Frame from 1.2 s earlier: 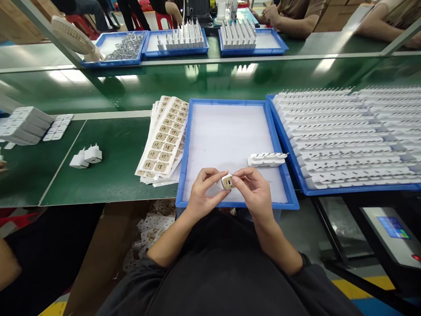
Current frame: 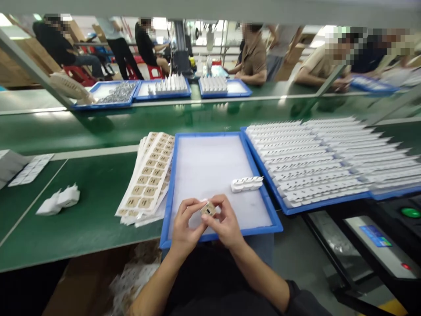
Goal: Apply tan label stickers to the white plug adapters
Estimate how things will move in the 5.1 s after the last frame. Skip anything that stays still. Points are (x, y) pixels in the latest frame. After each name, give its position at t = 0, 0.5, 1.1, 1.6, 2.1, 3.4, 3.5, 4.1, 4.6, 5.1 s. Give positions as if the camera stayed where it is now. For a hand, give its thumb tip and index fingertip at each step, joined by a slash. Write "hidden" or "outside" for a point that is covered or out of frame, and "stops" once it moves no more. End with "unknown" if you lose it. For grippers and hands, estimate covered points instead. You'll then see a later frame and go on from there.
white plug adapter: (208, 210) (206, 214) (202, 210) (205, 213) (150, 203) (87, 192) stops
sheet of tan label stickers: (147, 173) (147, 173) (147, 173) (147, 173) (147, 173) (152, 168) (152, 167) (141, 175) (203, 199) (229, 205)
tan label sticker: (209, 211) (208, 217) (206, 215) (208, 215) (171, 282) hidden hidden hidden hidden hidden
left hand: (207, 215)/(207, 203) (207, 216)/(206, 209) (207, 215)/(205, 208) (211, 218)/(206, 207) (159, 206)/(147, 197) (139, 187)/(131, 188) (137, 186)/(130, 186) (125, 191)/(117, 178) (170, 222)/(171, 217) (186, 198)/(182, 188)
right hand: (204, 214)/(209, 204) (208, 212)/(209, 209) (207, 207)/(208, 207) (212, 206)/(210, 204) (168, 273)/(162, 272) (153, 291)/(138, 297) (150, 262)/(135, 265) (144, 207)/(148, 195) (236, 208)/(225, 200) (265, 198)/(261, 189)

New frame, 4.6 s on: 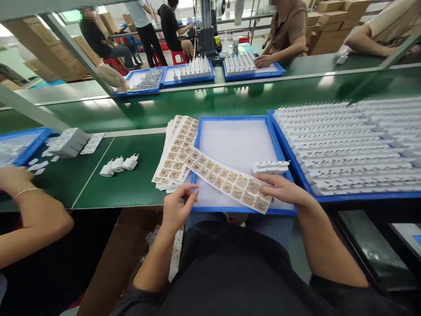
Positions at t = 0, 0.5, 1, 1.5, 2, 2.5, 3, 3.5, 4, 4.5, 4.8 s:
white plug adapter: (259, 168) (259, 168) (259, 168) (259, 168) (259, 168) (259, 168) (259, 168) (243, 174) (236, 185) stops
sheet of tan label stickers: (225, 178) (250, 187) (258, 189) (266, 195) (276, 201) (273, 202) (264, 194) stops
tan label sticker: hidden hidden hidden hidden hidden (222, 180) (235, 203) (248, 199) (248, 198) (245, 191) (242, 186)
left hand: (196, 191)/(197, 188) (208, 177)/(205, 168) (207, 183)/(208, 178) (216, 171)/(211, 176) (226, 186)/(225, 176) (223, 170)/(217, 180) (253, 170)/(259, 155) (244, 170)/(247, 166) (239, 196)/(236, 179) stops
right hand: (258, 188)/(247, 181) (291, 183)/(287, 175) (226, 192)/(223, 188) (236, 188)/(233, 189) (227, 176)/(223, 172) (227, 184)/(221, 184) (240, 200)/(239, 203) (257, 195)/(254, 195) (252, 189)/(250, 191) (251, 184)/(250, 184) (248, 181)/(247, 181)

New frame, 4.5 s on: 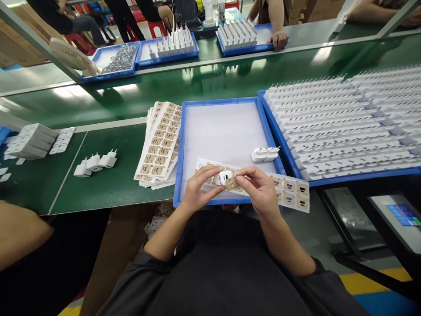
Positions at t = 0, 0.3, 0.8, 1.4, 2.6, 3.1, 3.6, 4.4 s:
white plug adapter: (225, 177) (224, 179) (225, 179) (224, 178) (219, 176) (218, 181) (176, 170) (117, 161)
tan label sticker: (231, 183) (227, 179) (226, 179) (224, 179) (222, 181) (217, 184) hidden hidden
left hand: (224, 186)/(222, 170) (225, 187)/(224, 171) (225, 187)/(224, 171) (224, 186)/(223, 171) (221, 185)/(220, 181) (217, 186)/(215, 174) (181, 172)/(172, 157) (123, 160)/(110, 162)
right hand: (237, 176)/(236, 176) (234, 172)/(233, 173) (233, 173)/(233, 172) (229, 173)/(231, 172) (225, 175)/(223, 173) (221, 180)/(222, 178) (169, 228)/(175, 235) (182, 234)/(176, 232)

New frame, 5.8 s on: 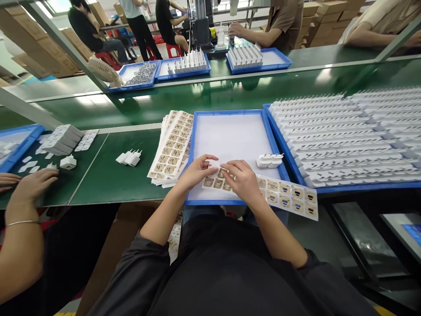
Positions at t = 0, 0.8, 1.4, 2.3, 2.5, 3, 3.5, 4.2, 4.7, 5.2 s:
white plug adapter: (263, 162) (263, 162) (242, 162) (219, 175) (218, 176) (221, 175) (219, 176) (217, 174) stops
tan label sticker: (222, 172) (229, 192) (228, 196) (218, 194) (219, 195) (228, 182) (222, 176) (220, 176) stops
left hand: (220, 169)/(218, 161) (244, 166)/(248, 152) (246, 168)/(242, 158) (221, 182)/(217, 172) (223, 182)/(219, 168) (223, 182)/(220, 169) (222, 182)/(219, 170) (223, 181)/(219, 170) (222, 180)/(220, 170) (219, 180)/(214, 172)
right hand: (224, 170)/(219, 167) (232, 190)/(232, 190) (226, 197)/(228, 194) (224, 188)/(225, 190) (224, 188)/(226, 190) (233, 176)/(235, 176) (229, 171)/(231, 171) (225, 171)/(228, 170) (224, 172)/(225, 171) (216, 178)/(221, 168)

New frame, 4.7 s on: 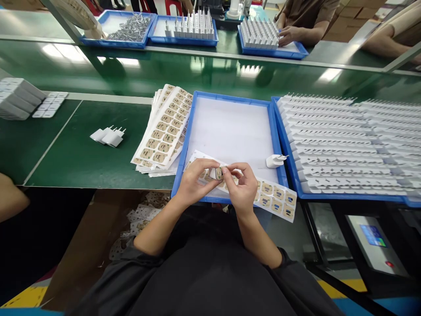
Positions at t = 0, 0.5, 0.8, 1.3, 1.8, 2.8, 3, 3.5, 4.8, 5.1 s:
white plug adapter: (218, 173) (217, 171) (217, 173) (217, 173) (214, 170) (114, 138) (104, 133) (98, 133) stops
sheet of tan label stickers: (241, 186) (241, 186) (241, 186) (241, 186) (241, 186) (241, 186) (241, 186) (241, 186) (245, 186) (237, 177)
tan label sticker: hidden hidden hidden hidden hidden hidden hidden hidden (220, 172) (231, 176)
left hand: (221, 179)/(220, 167) (217, 177)/(213, 168) (219, 178)/(215, 174) (217, 178)/(214, 176) (218, 176)/(210, 166) (121, 145)/(107, 140) (110, 142)/(93, 137) (182, 150)/(184, 145) (220, 170)/(219, 157) (209, 161)/(210, 152)
right hand: (225, 169)/(226, 169) (215, 176)/(222, 164) (223, 171)/(223, 166) (225, 172)/(224, 169) (222, 176)/(221, 175) (168, 224)/(161, 223) (171, 226)/(164, 225) (222, 182)/(215, 174) (223, 170)/(219, 171) (236, 176)/(234, 177)

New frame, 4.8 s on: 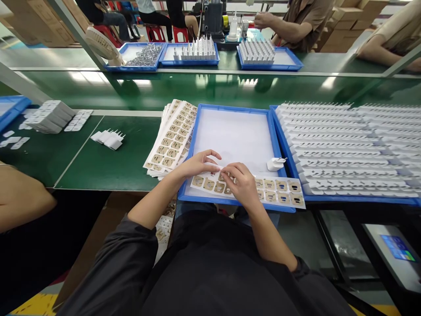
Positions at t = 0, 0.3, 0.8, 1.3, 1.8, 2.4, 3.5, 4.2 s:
white plug adapter: (275, 164) (275, 164) (278, 164) (231, 175) (232, 174) (232, 178) (228, 177) (225, 174)
sheet of tan label stickers: (246, 187) (239, 180) (243, 181) stops
tan label sticker: (222, 174) (232, 177) (228, 204) (236, 196) (233, 189) (234, 178) (229, 178) (225, 179)
left hand: (222, 171)/(221, 160) (212, 164)/(213, 156) (276, 170)/(285, 159) (230, 183)/(229, 168) (232, 187)/(232, 166) (231, 185)/(232, 170) (228, 183)/(229, 170) (228, 182)/(223, 174)
right hand: (225, 172)/(221, 173) (237, 176)/(235, 177) (234, 198)/(235, 197) (243, 191)/(245, 190) (239, 185)/(240, 185) (240, 174)/(243, 175) (234, 172)/(236, 173) (229, 173)/(229, 172)

